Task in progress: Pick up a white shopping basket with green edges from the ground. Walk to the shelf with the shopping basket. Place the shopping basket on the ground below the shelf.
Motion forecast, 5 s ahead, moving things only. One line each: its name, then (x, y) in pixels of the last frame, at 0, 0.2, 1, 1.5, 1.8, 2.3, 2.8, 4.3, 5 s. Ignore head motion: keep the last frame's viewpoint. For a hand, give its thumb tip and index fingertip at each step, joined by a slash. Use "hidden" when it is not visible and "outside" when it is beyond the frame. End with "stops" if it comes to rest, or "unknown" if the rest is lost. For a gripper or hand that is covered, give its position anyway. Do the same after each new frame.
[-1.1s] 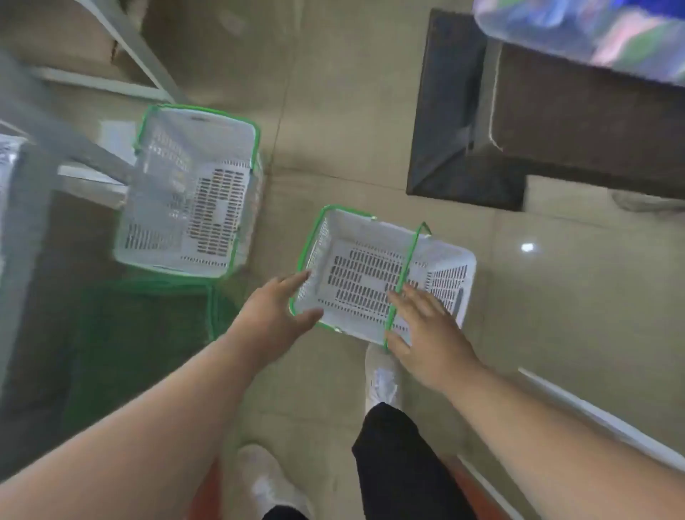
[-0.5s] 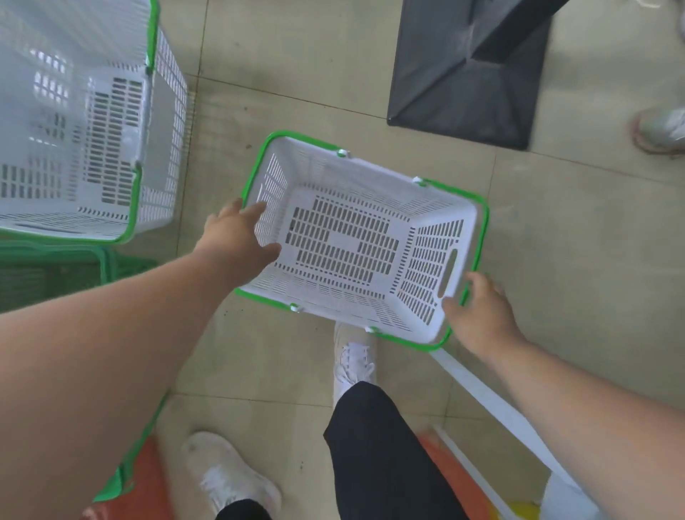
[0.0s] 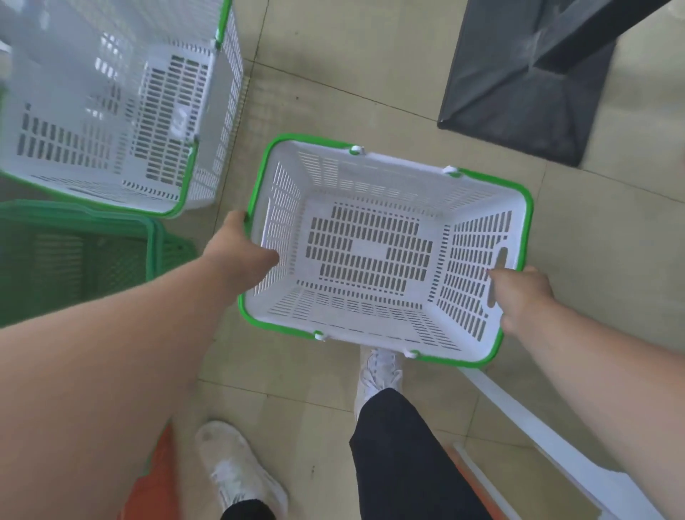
white basket with green handles: (383, 251) (366, 235) outside outside (87, 38) (132, 74) (200, 48) outside (103, 331)
left hand: (272, 253)/(242, 211) (204, 267)/(166, 216) outside (2, 185)/outside (64, 174)/(35, 177) (87, 149)/(85, 189) (111, 140)/(111, 160) outside (93, 446)/(100, 447)
right hand: (493, 267)/(497, 275) (513, 209)/(509, 245) outside outside outside outside outside outside/(20, 208) (106, 232)/(113, 220)

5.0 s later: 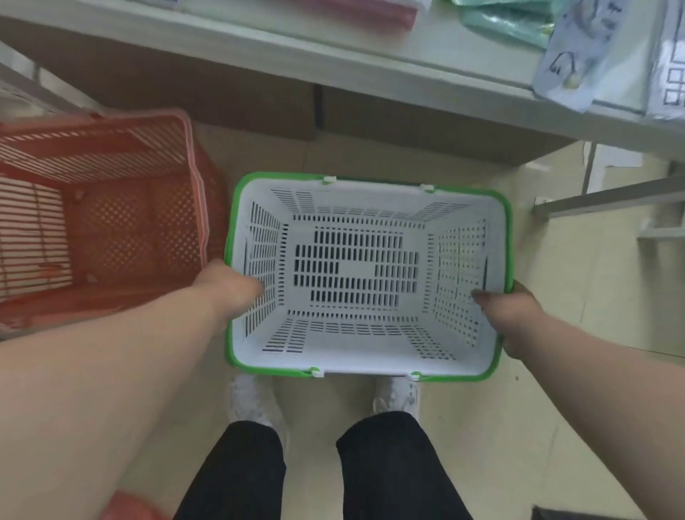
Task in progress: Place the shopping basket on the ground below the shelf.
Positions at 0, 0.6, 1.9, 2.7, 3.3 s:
white basket with green handles: (367, 277) (340, 335) outside outside outside
green shopping basket: hidden hidden (26, 90) (7, 166) (58, 226)
left hand: (260, 291)/(245, 277) (67, 381)/(90, 332) outside outside outside
right hand: (473, 296)/(478, 291) (560, 354)/(548, 343) (135, 202)/(143, 196) (107, 192)/(108, 180) outside

